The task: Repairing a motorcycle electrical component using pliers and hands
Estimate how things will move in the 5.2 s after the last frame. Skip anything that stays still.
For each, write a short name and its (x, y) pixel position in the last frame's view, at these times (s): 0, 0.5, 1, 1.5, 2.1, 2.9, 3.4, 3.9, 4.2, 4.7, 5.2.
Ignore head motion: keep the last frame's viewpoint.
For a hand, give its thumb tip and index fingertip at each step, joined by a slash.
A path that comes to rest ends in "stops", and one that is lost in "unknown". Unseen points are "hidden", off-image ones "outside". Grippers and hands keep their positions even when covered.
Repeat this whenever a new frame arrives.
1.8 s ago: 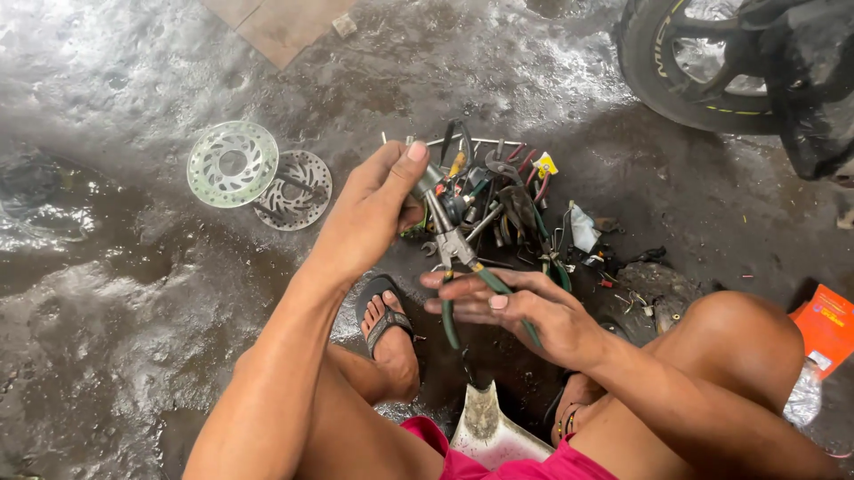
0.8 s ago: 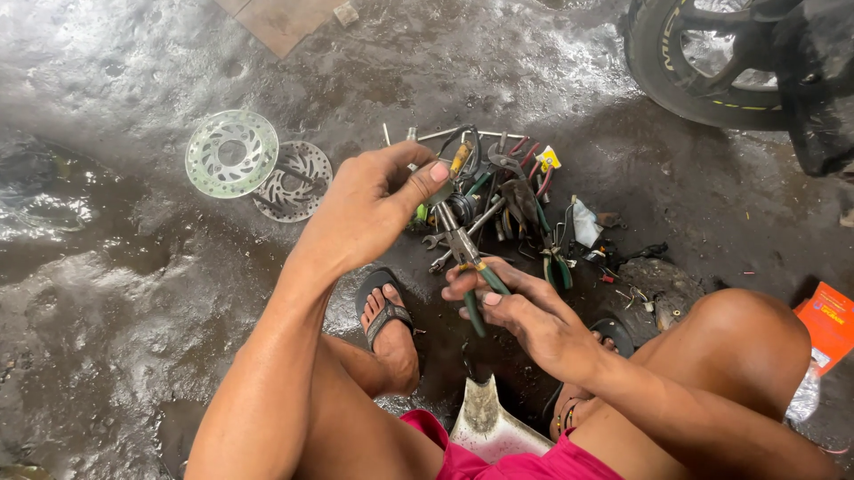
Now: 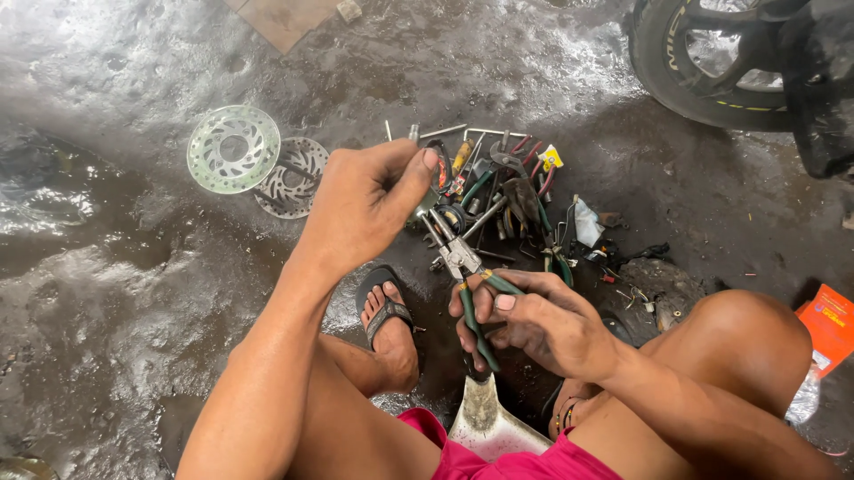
cylindrical metal starter relay with black cap and wires: (427, 195) (434, 189) (442, 180) (452, 191) (458, 200) (454, 194) (446, 193) (437, 198) (443, 205) (429, 190) (372, 187)
green-handled circlip pliers: (460, 259) (474, 258) (477, 251) (468, 246) (473, 255) (485, 261) (475, 259) (530, 325) (575, 249) (557, 191) (511, 274)
left hand: (430, 155)/(417, 199) (428, 142)/(418, 202) (437, 138)/(426, 191) (458, 152)/(458, 204) (466, 145)/(465, 209) (448, 145)/(411, 201) (441, 139)/(459, 197) (420, 136)/(442, 187) (426, 146)/(462, 197) (402, 144)/(456, 176) (360, 161)/(385, 166)
right hand: (497, 303)/(473, 321) (508, 303)/(486, 320) (514, 300)/(488, 316) (503, 331)/(465, 290) (496, 346)/(454, 295) (503, 324)/(466, 273) (525, 356)/(471, 308) (605, 382)/(513, 352) (649, 323)/(552, 265) (556, 220)/(545, 189) (508, 294)/(512, 258)

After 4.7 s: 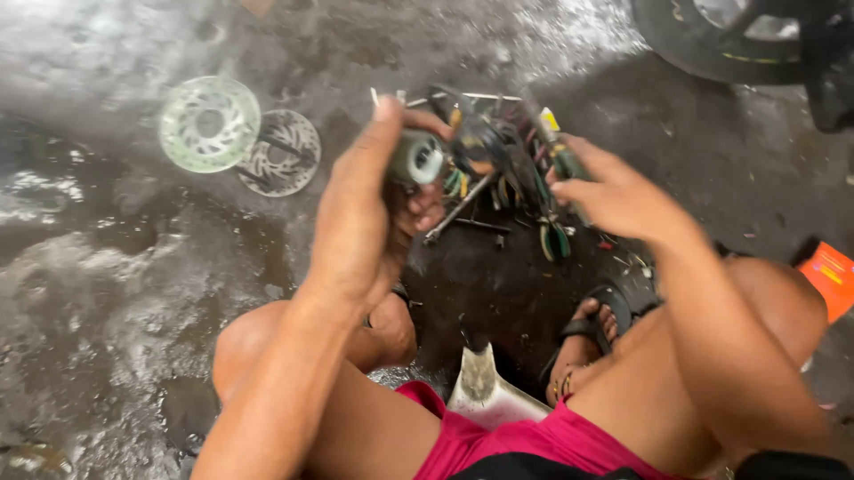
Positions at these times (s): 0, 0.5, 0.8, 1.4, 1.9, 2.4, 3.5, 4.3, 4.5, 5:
cylindrical metal starter relay with black cap and wires: (419, 157) (356, 157) (329, 157) (311, 177) (392, 208) (423, 262) (411, 273) (425, 254) stops
green-handled circlip pliers: (560, 153) (509, 244) (511, 249) (515, 261) stops
yellow-handled diagonal cutters: hidden hidden hidden (526, 186) (597, 98) (646, 216) (577, 266) (567, 245) (564, 240) (561, 231)
left hand: (387, 106)/(449, 140) (341, 127)/(369, 133) (307, 122)/(344, 134) (292, 144)/(330, 159) (385, 158)/(427, 183) (410, 195)/(458, 243) (396, 229)/(448, 248) (391, 200)/(442, 230) (390, 195)/(438, 227) (381, 193)/(439, 224)
right hand: (557, 187)/(544, 153) (507, 265)/(510, 228) (494, 206)/(508, 196) (545, 174)/(557, 175) (591, 166)/(607, 126) (665, 259)/(678, 260) (668, 293)/(643, 281) (671, 253)/(642, 265) (656, 238)/(632, 250) (664, 288)/(618, 263)

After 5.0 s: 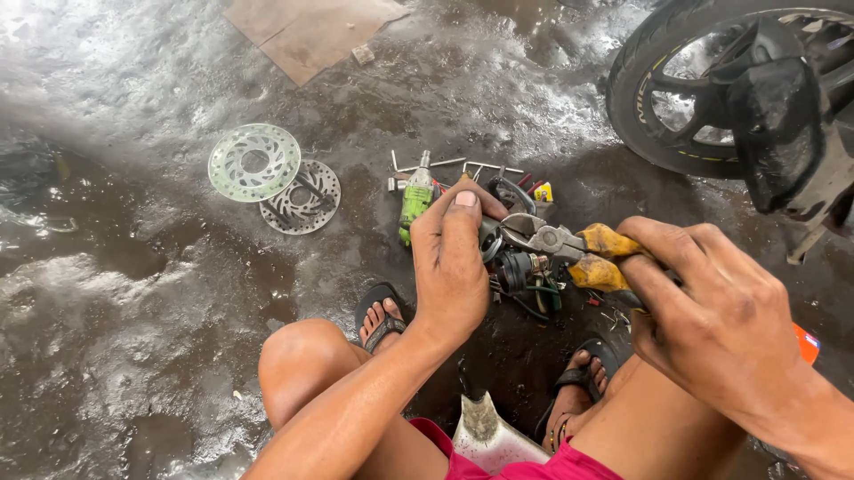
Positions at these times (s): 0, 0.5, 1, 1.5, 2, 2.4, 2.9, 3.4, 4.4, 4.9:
cylindrical metal starter relay with black cap and wires: (490, 243) (490, 238) (500, 247) (509, 249) (512, 249) (527, 251) (463, 239) (469, 270) (423, 196) (414, 160)
yellow-handled diagonal cutters: (584, 249) (594, 250) (591, 255) (578, 260) (586, 262) (587, 268) (590, 349) (556, 349) (570, 260) (552, 263)
left hand: (466, 198)/(502, 226) (471, 190)/(507, 221) (484, 195)/(516, 228) (495, 194)/(523, 233) (492, 196)/(517, 234) (504, 206)/(526, 240) (464, 200)/(493, 219) (485, 227)/(501, 258) (428, 146)/(423, 189) (444, 134)/(435, 173)
right hand: (666, 294)/(631, 272) (650, 291)/(627, 267) (659, 302)/(639, 271) (678, 275)/(644, 251) (683, 298)/(653, 270) (639, 298)/(627, 289) (652, 459)/(624, 349) (586, 433)/(546, 418) (557, 279)/(574, 272) (559, 238)/(544, 228)

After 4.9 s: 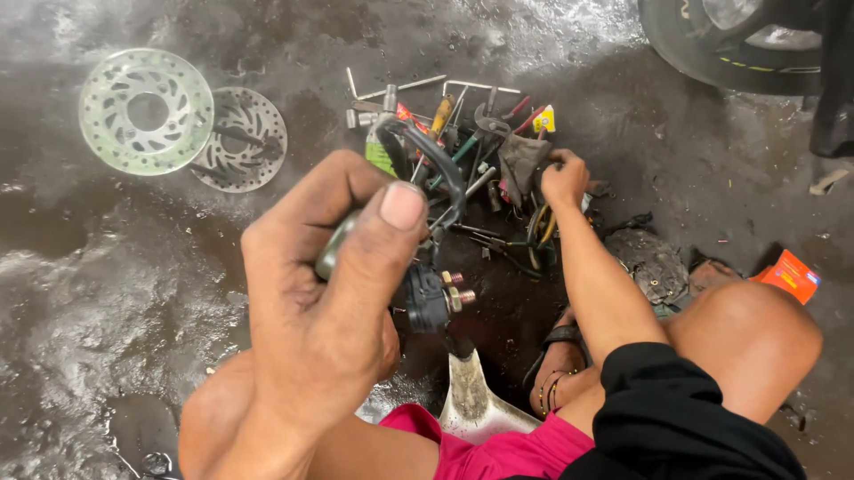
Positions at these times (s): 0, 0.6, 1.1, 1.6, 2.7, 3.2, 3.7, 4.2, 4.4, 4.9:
cylindrical metal starter relay with black cap and wires: (350, 247) (344, 310) (384, 357) outside outside (488, 475) (502, 428) (497, 395) (514, 401) (547, 420)
long-nose pliers with green and cream handles: hidden (542, 249) (574, 207) (738, 400) (567, 462) (572, 454) (573, 428) (558, 459) (564, 420) (598, 424)
left hand: (405, 195)/(395, 254) (414, 253)/(386, 313) (329, 311)/(428, 308) outside/(474, 421) outside/(515, 382) (465, 454)/(526, 368) (488, 379)/(535, 375) (498, 352)/(548, 301) (505, 372)/(524, 356) (546, 420)/(487, 395)
right hand: (560, 171)/(543, 158) (532, 251)/(548, 253) (593, 198)/(599, 235) (744, 475)/(662, 338) outside/(546, 457) outside/(550, 441) (558, 463)/(555, 439) outside (548, 462)/(539, 422) (586, 468)/(593, 458)

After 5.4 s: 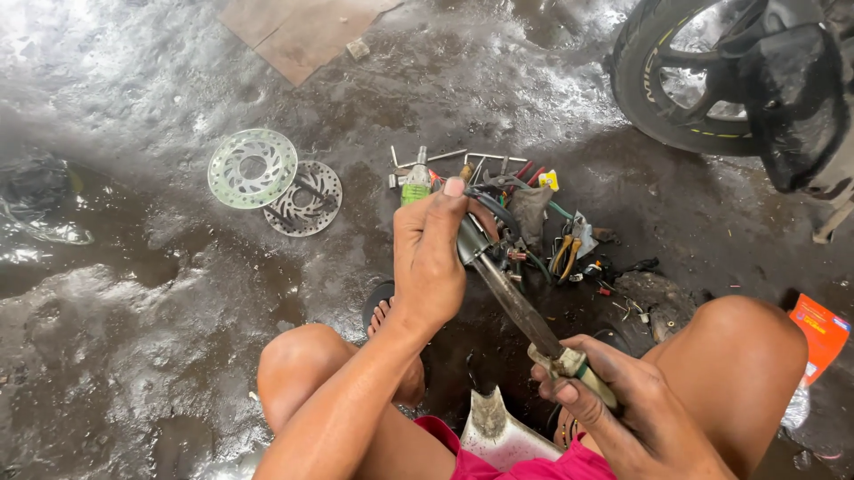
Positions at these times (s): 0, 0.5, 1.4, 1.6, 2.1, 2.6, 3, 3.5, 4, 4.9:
cylindrical metal starter relay with black cap and wires: (471, 237) (481, 240) (498, 248) (501, 242) (437, 200) (467, 177) (459, 127) (497, 139) (506, 154) (466, 137)
long-nose pliers with green and cream handles: (558, 355) (571, 355) (590, 370) (587, 367) (564, 245) (540, 237) (631, 44) (635, 129) (640, 123) (566, 174)
left hand: (452, 182)/(496, 241) (460, 189)/(497, 245) (480, 220)/(475, 249) (486, 220)/(481, 242) (481, 177)/(451, 212) (470, 145)/(480, 169) (494, 146)/(466, 124) (527, 170)/(498, 142) (532, 183)/(507, 151) (453, 88)/(454, 132)
right hand: (562, 389)/(538, 375) (565, 387)/(561, 368) (584, 404)/(573, 389) (586, 394)/(574, 399) (559, 251)/(560, 264) (533, 239)/(542, 246) (588, 83)/(638, 13) (615, 133)/(639, 97) (616, 140)/(661, 84) (567, 201)/(576, 146)

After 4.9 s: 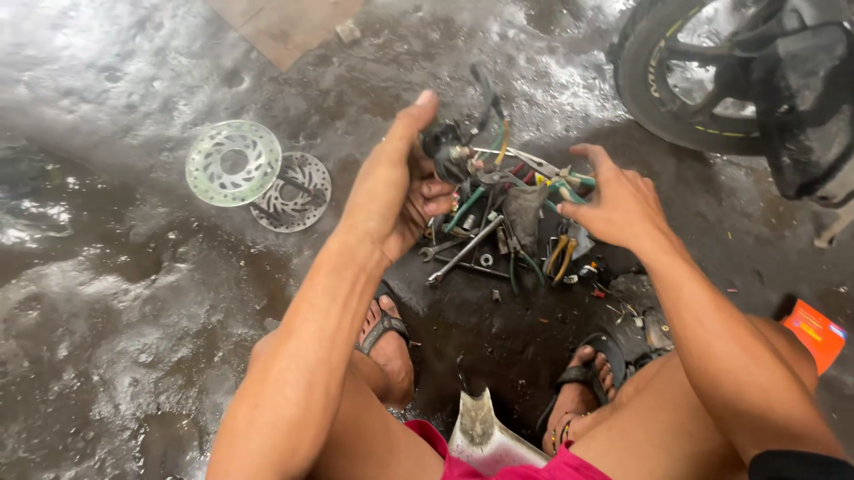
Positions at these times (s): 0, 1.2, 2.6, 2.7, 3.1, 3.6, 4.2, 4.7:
cylindrical metal starter relay with black cap and wires: (448, 152) (497, 195) (487, 205) (487, 203) (496, 197) (465, 176) (475, 195) (486, 201)
long-nose pliers with green and cream handles: (560, 180) (557, 141) (555, 200) (555, 198) (559, 185) (564, 174) (592, 135) (571, 188)
left hand: (434, 98)/(435, 146) (506, 218)/(496, 161) (464, 162)/(521, 193) (462, 160)/(522, 191) (471, 168)/(514, 187) (485, 180)/(479, 175) (474, 158)/(500, 187) (512, 227)/(486, 180)
right hand: (560, 210)/(571, 151) (527, 196)/(539, 142) (513, 250)/(546, 207) (514, 248)/(554, 213) (529, 231)/(546, 210) (553, 191)/(570, 177) (585, 164)/(608, 148) (548, 241)/(584, 176)

